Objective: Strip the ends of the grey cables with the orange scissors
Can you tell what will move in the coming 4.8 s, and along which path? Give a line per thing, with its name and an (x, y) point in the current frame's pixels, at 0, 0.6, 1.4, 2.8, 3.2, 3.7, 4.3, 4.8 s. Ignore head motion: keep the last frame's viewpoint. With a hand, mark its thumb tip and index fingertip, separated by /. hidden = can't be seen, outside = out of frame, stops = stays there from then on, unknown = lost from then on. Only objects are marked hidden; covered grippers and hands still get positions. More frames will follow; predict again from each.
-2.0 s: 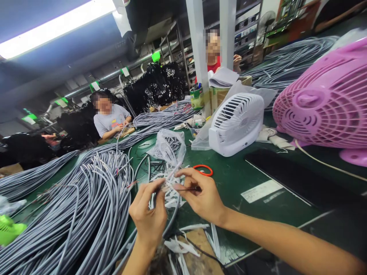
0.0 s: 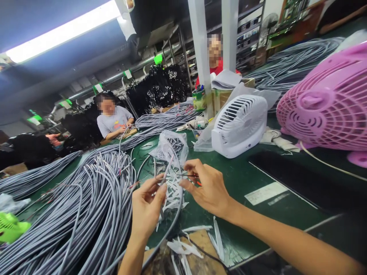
grey cable: (162, 182) (167, 184) (165, 184) (165, 179) (172, 186) (165, 187) (171, 189) (170, 191)
thin dark pick tool: (188, 176) hidden hidden hidden hidden hidden hidden (205, 196)
left hand: (168, 184)/(167, 176) (170, 188)/(171, 182) (169, 185)/(169, 179) (166, 185)/(164, 174) (171, 188)/(179, 177) (164, 182)/(170, 181) (172, 190)/(176, 187) (172, 190)/(180, 187)
right hand: (179, 175)/(182, 171) (182, 178)/(179, 181) (176, 197)/(181, 202) (181, 173)/(177, 169) (172, 182)/(176, 186) (172, 191)/(172, 195) (182, 169)/(181, 176) (180, 183)/(189, 196)

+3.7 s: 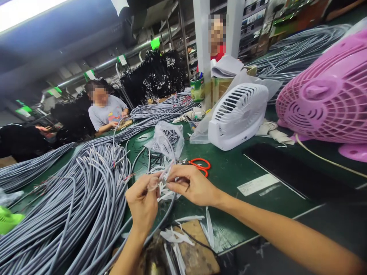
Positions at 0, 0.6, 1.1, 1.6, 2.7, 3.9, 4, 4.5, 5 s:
grey cable: (159, 181) (164, 183) (163, 185) (157, 183) (164, 186) (156, 178) (154, 177) (160, 187) (151, 175)
thin dark pick tool: hidden hidden (199, 191) hidden (186, 203) (188, 183) (195, 187) (194, 188) (184, 204)
left hand: (157, 176)/(164, 174) (166, 184)/(170, 181) (165, 184)/(174, 181) (158, 185)/(166, 182) (165, 185)/(170, 183) (159, 177)/(165, 184) (155, 174)/(161, 184) (165, 180)/(166, 200) (155, 174)/(158, 170)
right hand: (165, 185)/(166, 189) (177, 163)/(175, 169) (173, 177)/(183, 190) (162, 184)/(175, 196) (179, 175)/(173, 179) (178, 170)/(177, 176) (175, 176)/(174, 181) (174, 176)/(159, 170) (166, 187)/(172, 196)

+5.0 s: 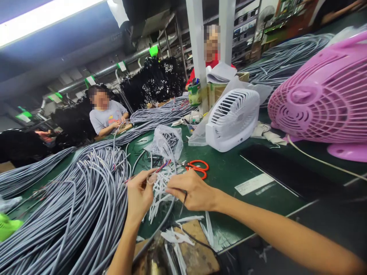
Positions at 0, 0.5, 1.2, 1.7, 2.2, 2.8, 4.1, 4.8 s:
orange scissors: (194, 168) (194, 168) (194, 168) (191, 171) (175, 177) (184, 184) (171, 169) (174, 167)
grey cable: (151, 176) (168, 182) (180, 196) (151, 172) (146, 184) (153, 187) (147, 181) (151, 183)
thin dark pick tool: (183, 203) (186, 166) hidden hidden hidden hidden hidden hidden
left hand: (155, 175)/(158, 171) (165, 186)/(177, 177) (166, 202)/(190, 196) (150, 178)/(156, 168) (145, 189)/(154, 193) (147, 195)/(164, 196) (137, 167)/(140, 179) (151, 170)/(152, 174)
right hand: (165, 187)/(172, 196) (177, 164)/(185, 174) (173, 169)/(180, 176) (192, 168)/(186, 165) (167, 185)/(171, 177) (169, 194)/(190, 183) (153, 175)/(167, 172) (156, 173)/(169, 169)

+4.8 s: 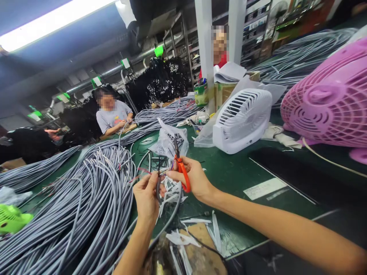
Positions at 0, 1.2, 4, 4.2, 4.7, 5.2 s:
orange scissors: (181, 168) (179, 179) (204, 179) stops
grey cable: (158, 183) (146, 176) hidden hidden hidden hidden
grey cable: (150, 162) (150, 162) (150, 162) (155, 178) (147, 158) (162, 169)
left hand: (158, 170)/(159, 175) (143, 185)/(151, 191) outside (139, 234)/(138, 236) (159, 163)/(156, 162) (164, 172)/(167, 170)
right hand: (163, 173)/(176, 170) (163, 178)/(175, 177) (202, 212)/(197, 215) (196, 211)/(193, 212) (178, 178)/(184, 183) (182, 149)/(178, 150)

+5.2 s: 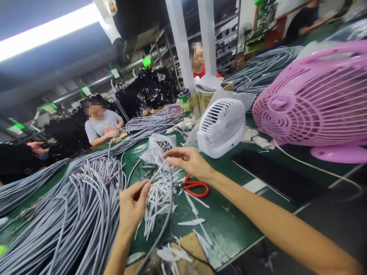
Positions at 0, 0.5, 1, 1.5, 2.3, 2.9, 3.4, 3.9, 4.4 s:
grey cable: (150, 180) (159, 186) (150, 184) (152, 187) (154, 188) (154, 189) (155, 191) (148, 182) (153, 189)
thin dark pick tool: hidden (176, 173) (174, 180) (174, 192) hidden hidden hidden hidden hidden
left hand: (151, 184)/(154, 182) (157, 190)/(162, 185) (148, 190)/(151, 181) (151, 192)/(154, 183) (153, 192)/(156, 185) (154, 193)/(154, 187) (154, 194)/(156, 190) (151, 188)/(154, 185) (155, 192)/(160, 200)
right hand: (166, 160)/(163, 161) (153, 177)/(160, 179) (159, 176)/(159, 178) (157, 184)/(161, 192) (158, 182)/(166, 195) (156, 184)/(166, 199) (157, 184)/(163, 195) (164, 172)/(166, 182) (157, 182)/(162, 194)

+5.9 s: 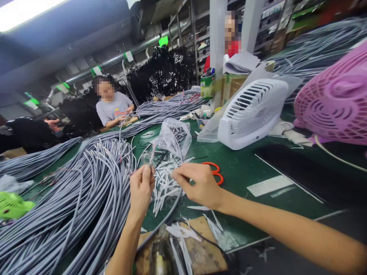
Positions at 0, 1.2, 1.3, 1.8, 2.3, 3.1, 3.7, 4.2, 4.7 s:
grey cable: (150, 167) (167, 174) (165, 173) (168, 173) (165, 170) (165, 176) (163, 171) (162, 177) (160, 171)
left hand: (152, 162)/(153, 174) (168, 172)/(166, 187) (166, 172)/(165, 186) (170, 173)/(167, 188) (170, 169)/(169, 180) (169, 177)/(171, 174) (166, 173)/(166, 168) (166, 176)/(158, 166) (161, 173)/(162, 172)
right hand: (172, 178)/(171, 186) (172, 168)/(176, 183) (172, 170)/(174, 182) (172, 167)/(172, 180) (166, 176)/(169, 168) (179, 153)/(179, 157) (172, 167)/(174, 179) (174, 175)/(172, 183) (175, 169)/(171, 176)

